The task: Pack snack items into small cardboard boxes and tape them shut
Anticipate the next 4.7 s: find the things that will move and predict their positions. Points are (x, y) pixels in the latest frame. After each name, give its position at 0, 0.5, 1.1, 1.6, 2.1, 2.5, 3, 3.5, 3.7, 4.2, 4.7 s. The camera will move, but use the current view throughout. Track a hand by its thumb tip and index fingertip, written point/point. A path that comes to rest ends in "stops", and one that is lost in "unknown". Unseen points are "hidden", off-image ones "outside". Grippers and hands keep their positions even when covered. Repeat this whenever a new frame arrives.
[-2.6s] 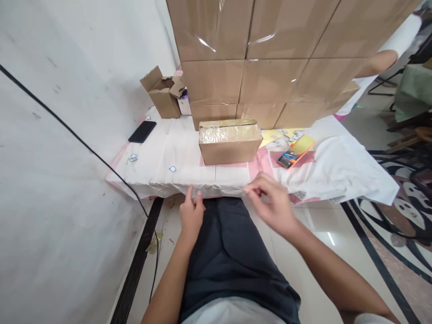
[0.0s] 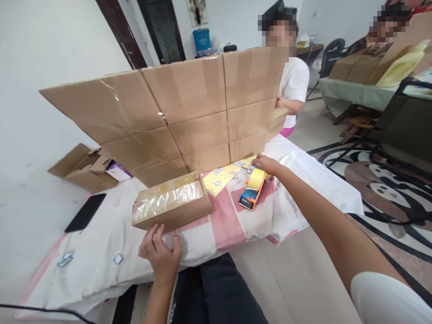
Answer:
small cardboard box: (172, 204) (172, 204) (172, 204) (172, 204) (172, 204) (172, 204) (172, 204) (172, 204) (172, 204) (174, 215) (177, 222)
small white and blue sticker: hidden hidden (263, 154) (250, 158) (205, 214) (213, 218) (202, 289) (217, 264) (227, 259) (208, 229) (208, 225)
left hand: (173, 235)/(163, 225) (172, 233)/(165, 226) (168, 235)/(168, 229) (172, 234)/(176, 233) (205, 211)/(209, 214) (210, 214)/(214, 217) (249, 171)/(245, 171) (238, 168)/(233, 162) (219, 169)/(213, 164) (161, 199)/(165, 188) (177, 203)/(176, 192)
right hand: (257, 168)/(252, 167) (254, 170)/(250, 169) (256, 155)/(256, 152) (248, 158)/(251, 154) (206, 217)/(211, 213) (218, 220)/(221, 217) (205, 281)/(205, 283) (217, 260)/(217, 264) (227, 256)/(228, 256) (207, 229)/(212, 220) (206, 223)/(213, 221)

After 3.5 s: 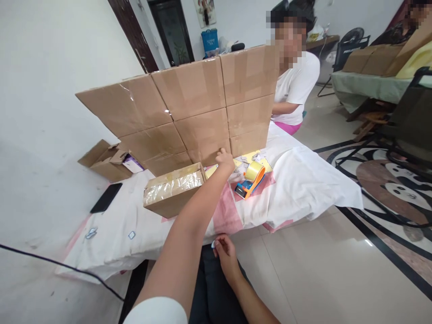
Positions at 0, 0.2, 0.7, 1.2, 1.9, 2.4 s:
small cardboard box: (172, 192) (172, 192) (177, 198) (180, 204) (184, 206) (184, 206)
small white and blue sticker: (214, 244) (221, 238) (205, 209) (205, 207) (211, 205) hidden
left hand: (238, 161)/(233, 155) (218, 159)/(213, 156) (167, 183)/(170, 176) (180, 187)/(180, 179) (185, 188)/(184, 180) (185, 188)/(185, 181)
right hand: (214, 240)/(215, 244) (222, 235)/(223, 236) (204, 208)/(209, 203) (203, 205)/(210, 204) (207, 212)/(213, 196) (207, 211)/(208, 193)

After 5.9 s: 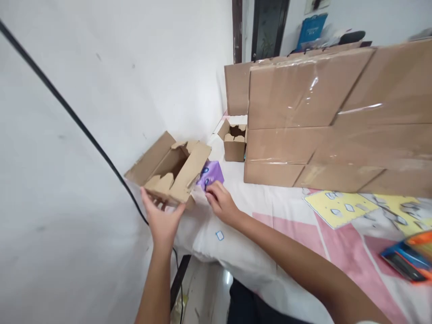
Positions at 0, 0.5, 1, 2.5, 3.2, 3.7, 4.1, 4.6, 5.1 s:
small cardboard box: (169, 173) (287, 219) (321, 232) (316, 248) (313, 242) (319, 243) (327, 253) (337, 246) (342, 254)
purple and white packet: (210, 176) (316, 294) (334, 308) (351, 228) (291, 225) (297, 233) (321, 236) stops
left hand: (185, 200)/(143, 187) (272, 260)/(237, 207) (280, 243)/(265, 203) (291, 208)/(279, 198) (287, 207)/(277, 202) (291, 209)/(279, 200) (302, 213)/(289, 201) (291, 220)/(274, 192) (293, 219)/(282, 201)
right hand: (208, 195)/(206, 195) (311, 290)/(316, 256) (336, 313)/(332, 273) (340, 246)/(363, 199) (311, 249)/(280, 212) (310, 242)/(282, 223) outside (386, 241)/(372, 212) (390, 240)/(370, 212)

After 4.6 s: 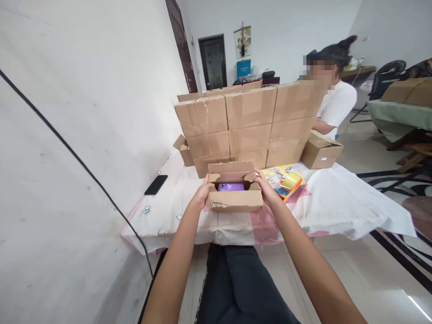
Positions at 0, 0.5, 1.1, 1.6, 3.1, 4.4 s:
left hand: (215, 184)/(209, 174) (214, 182)/(210, 176) (211, 182)/(208, 179) (212, 187)/(210, 181) (206, 200)/(209, 194) (212, 201)/(211, 198)
right hand: (253, 179)/(252, 170) (255, 179)/(252, 170) (261, 195)/(259, 176) (254, 190)/(260, 174) (251, 194)/(251, 185) (250, 195)/(251, 186)

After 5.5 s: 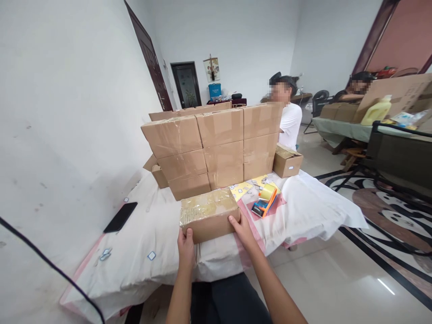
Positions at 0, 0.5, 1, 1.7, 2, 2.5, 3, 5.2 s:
orange and blue tape dispenser: (265, 200) (265, 200) (263, 201) (260, 203) (260, 203) (257, 201) (266, 203) (257, 210)
left hand: (189, 226)/(190, 222) (191, 224)/(189, 220) (182, 226)/(186, 221) (180, 228)/(184, 222) (180, 228)/(184, 222) (180, 228)/(186, 226) (180, 228)/(183, 229) (255, 208)/(255, 201)

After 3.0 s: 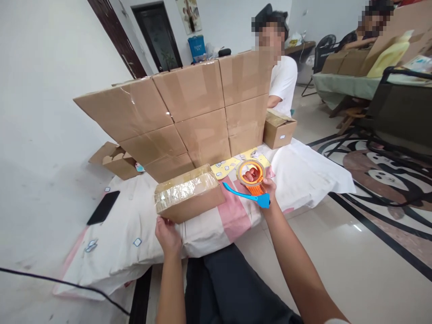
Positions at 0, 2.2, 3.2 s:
orange and blue tape dispenser: (250, 181) (243, 188) (271, 196)
left hand: (159, 216)/(165, 215) (240, 186)/(240, 180) (256, 243)/(253, 255)
right hand: (262, 177)/(253, 174) (248, 177)/(241, 185) (288, 168)/(273, 180)

